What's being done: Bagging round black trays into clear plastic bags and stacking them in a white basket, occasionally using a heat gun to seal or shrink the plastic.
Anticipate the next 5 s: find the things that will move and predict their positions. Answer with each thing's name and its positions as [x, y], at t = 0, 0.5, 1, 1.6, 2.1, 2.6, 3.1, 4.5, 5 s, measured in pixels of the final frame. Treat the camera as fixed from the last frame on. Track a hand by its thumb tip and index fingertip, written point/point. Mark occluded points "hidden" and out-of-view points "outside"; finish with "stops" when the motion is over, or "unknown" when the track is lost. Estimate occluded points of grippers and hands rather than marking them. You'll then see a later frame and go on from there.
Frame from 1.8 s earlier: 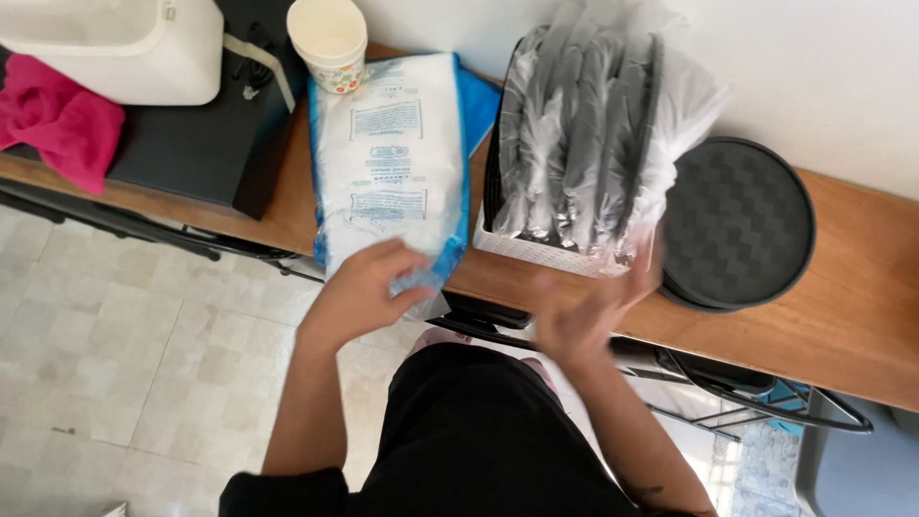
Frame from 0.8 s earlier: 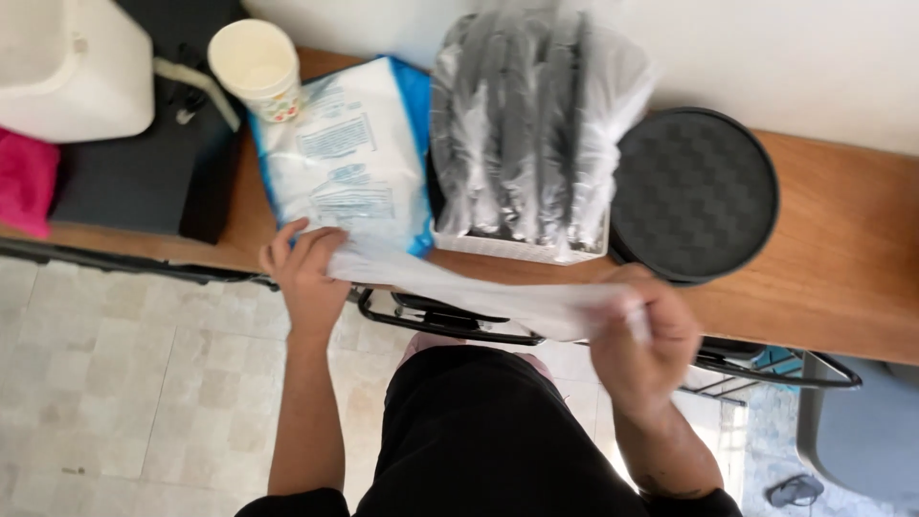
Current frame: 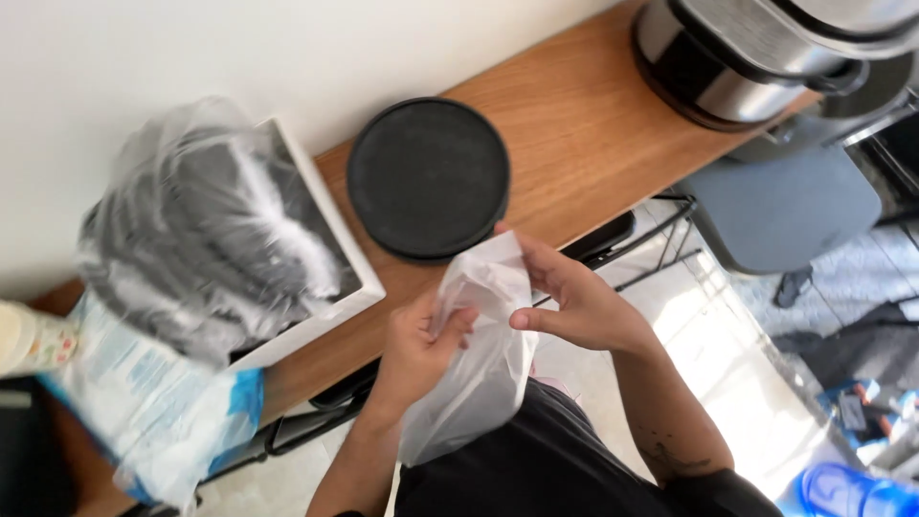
clear plastic bag: [471, 345] [564, 304] [577, 352] [593, 399] [571, 332] [584, 324] [594, 304] [537, 323] [524, 303]
round black tray: [428, 177] [428, 177] [428, 177] [428, 177] [428, 177] [428, 177] [428, 177] [537, 239] [617, 216]
left hand: [473, 309]/[467, 322] [590, 337]/[571, 322] [594, 355]/[589, 356] [552, 347]/[579, 358] [506, 334]/[533, 304] [508, 323]/[554, 303] [513, 328]/[525, 284] [529, 303]/[530, 295] [478, 296]/[487, 290]
right hand: [512, 320]/[495, 235] [608, 318]/[616, 320] [596, 370]/[628, 372] [623, 363]/[631, 353] [645, 353]/[639, 342] [632, 306]/[635, 327] [675, 318]/[665, 281] [628, 245]/[586, 262] [651, 283]/[640, 260]

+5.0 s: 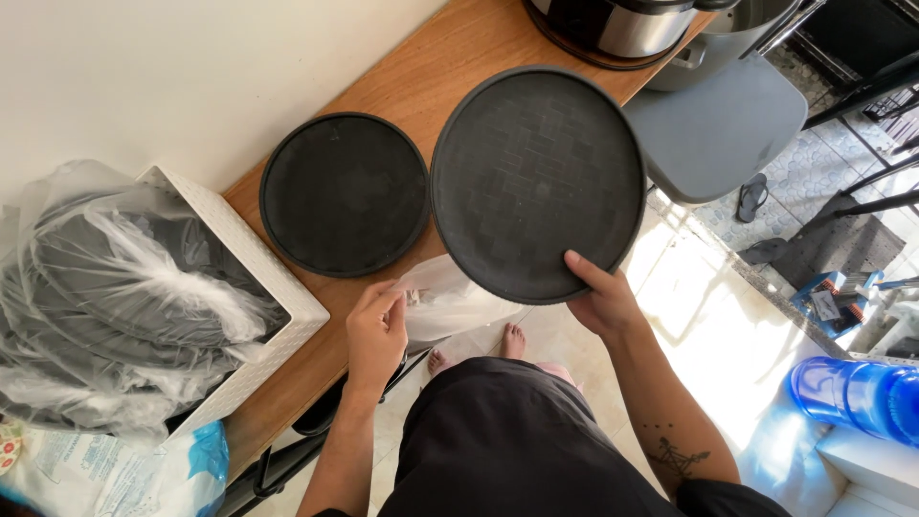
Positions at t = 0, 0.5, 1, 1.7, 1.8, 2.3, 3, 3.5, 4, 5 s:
clear plastic bag: [452, 299] [474, 285] [484, 313] [501, 294] [504, 285] [490, 284] [448, 366] [417, 297] [397, 250] [342, 227]
round black tray: [537, 184] [504, 335] [528, 324] [532, 326] [555, 318] [530, 307] [491, 365] [454, 363] [428, 305] [403, 277]
left hand: [406, 302]/[414, 293] [400, 312]/[428, 293] [404, 302]/[442, 302] [470, 316]/[486, 252] [470, 321]/[497, 275] [441, 263]/[458, 268] [445, 427]/[450, 353] [340, 372]/[373, 345] [336, 304]/[353, 303] [302, 275]/[307, 243]
right hand: [569, 250]/[555, 229] [560, 335]/[535, 298] [621, 359]/[558, 318] [595, 319]/[586, 313] [602, 303]/[608, 303] [585, 305]/[580, 250] [508, 362]/[500, 341] [509, 317]/[498, 278] [466, 278]/[443, 266] [409, 208]/[382, 200]

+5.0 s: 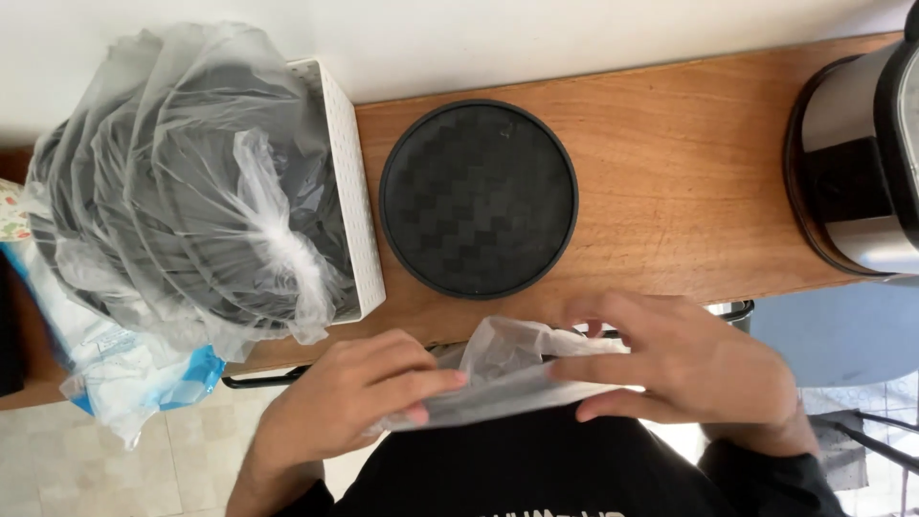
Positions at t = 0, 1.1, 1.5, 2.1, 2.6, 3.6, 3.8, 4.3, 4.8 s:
clear plastic bag: [503, 376] [478, 389] [506, 370] [487, 379] [467, 360] [485, 351] [503, 353] [494, 381] [491, 378]
round black tray: [503, 395] hidden hidden [487, 401] [475, 389] [483, 391] [494, 390] [493, 393] [486, 399]
left hand: [435, 408]/[460, 380] [421, 491]/[424, 411] [418, 325]/[458, 331] [413, 312]/[424, 400] [422, 417]/[457, 313] [403, 336]/[442, 332] [418, 299]/[474, 310] [430, 344]/[427, 419] [486, 376]/[522, 349]
right hand: [584, 409]/[558, 368] [540, 421]/[484, 403] [635, 400]/[618, 394] [500, 314]/[498, 326] [520, 343]/[509, 335] [542, 313]/[557, 341] [562, 361]/[530, 337] [516, 304]/[528, 334] [475, 383]/[453, 358]

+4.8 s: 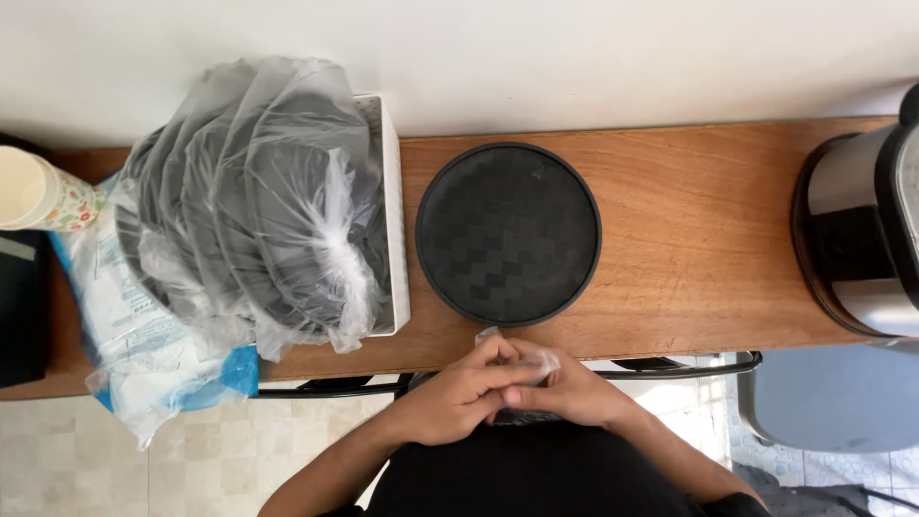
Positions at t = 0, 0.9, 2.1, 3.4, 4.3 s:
clear plastic bag: [520, 391] [511, 394] [503, 402] [397, 188] [286, 237]
round black tray: [514, 411] [511, 406] [502, 404] [386, 181] [276, 229]
left hand: [516, 388]/[550, 365] [509, 377]/[487, 380] [421, 415]/[476, 379] [186, 309]/[97, 298] [95, 333]/[74, 291]
right hand: [507, 391]/[482, 371] [521, 387]/[496, 356] [559, 441]/[519, 393] [380, 317]/[427, 274] [220, 358]/[262, 275]

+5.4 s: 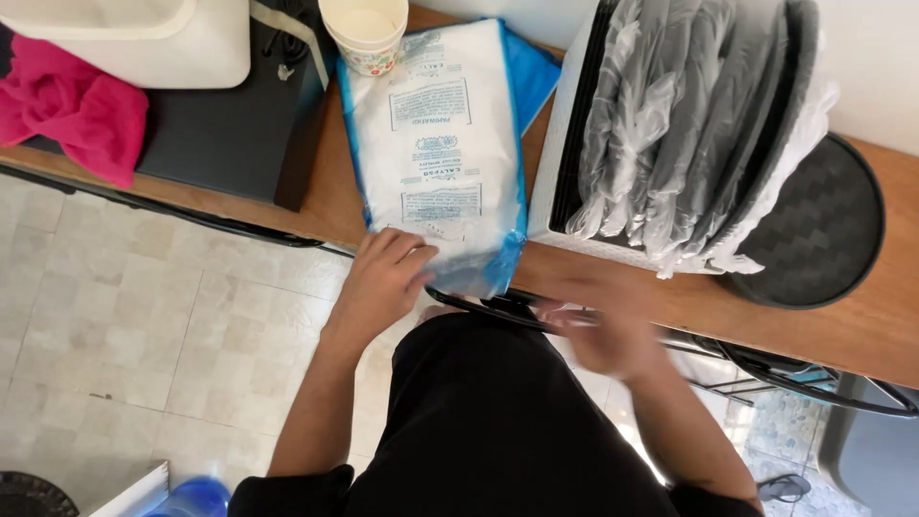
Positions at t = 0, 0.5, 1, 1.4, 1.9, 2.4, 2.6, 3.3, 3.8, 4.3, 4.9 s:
clear plastic bag: hidden [455, 268] [645, 311] [677, 304] [774, 338] [776, 363] [789, 391] [891, 465] [891, 495] [827, 410] [784, 380]
left hand: [437, 280]/[439, 260] [428, 254]/[441, 248] [421, 270]/[462, 249] [465, 269]/[497, 269] [754, 417]/[757, 369] [896, 481]/[855, 475] [908, 494]/[882, 494] outside [870, 451]/[864, 460] [740, 390]/[744, 385] [743, 368]/[747, 354]
right hand: [547, 286]/[562, 251] [477, 285]/[473, 282] [854, 316]/[852, 221] [775, 375]/[773, 377] [896, 399]/[886, 406] [817, 472]/[825, 455] [834, 485]/[857, 483] outside [911, 503]/outside outside/[889, 386] [844, 287]/[836, 313]

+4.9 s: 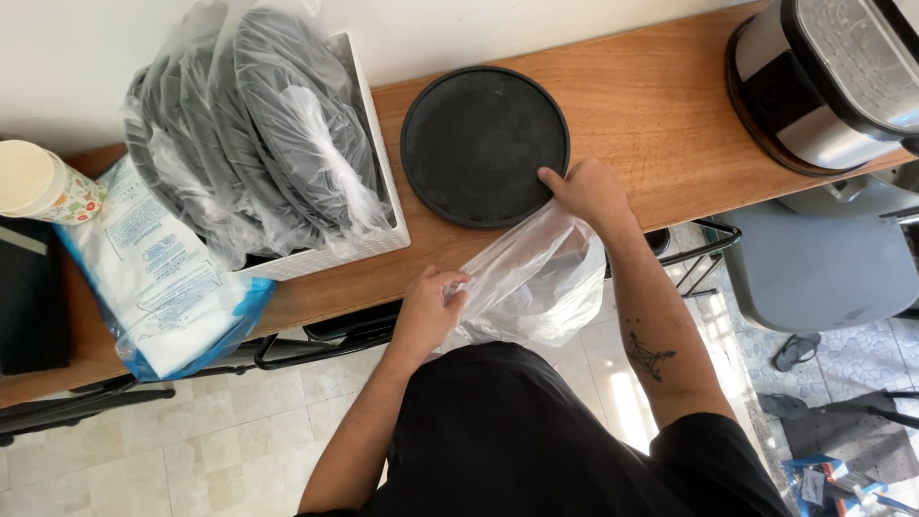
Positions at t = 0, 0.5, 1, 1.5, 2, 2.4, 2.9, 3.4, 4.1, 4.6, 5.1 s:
clear plastic bag: [531, 280] [527, 271] [511, 280] [548, 259] [561, 272] [562, 310] [517, 285] [457, 292] [247, 418] [215, 337] [209, 244]
round black tray: [484, 145] [488, 143] [539, 151] [574, 265] [589, 271] [566, 303] [535, 300] [468, 304] [228, 382] [187, 293] [181, 212]
left hand: [462, 294]/[467, 280] [444, 269]/[451, 260] [441, 243]/[445, 242] [489, 223]/[486, 170] [503, 271]/[511, 273] [535, 284]/[551, 285] [469, 276]/[471, 297] [378, 347]/[401, 322] [93, 479]/[182, 480] [12, 404]/[170, 382] [33, 276]/[120, 275]
right hand: [546, 177]/[564, 200] [559, 177]/[563, 190] [614, 206]/[606, 214] [658, 264]/[651, 254] [692, 277]/[649, 263] [601, 312]/[594, 288] [585, 314]/[564, 303] [554, 315]/[520, 308] [354, 439]/[338, 460] [321, 346]/[313, 368] [355, 208]/[353, 233]

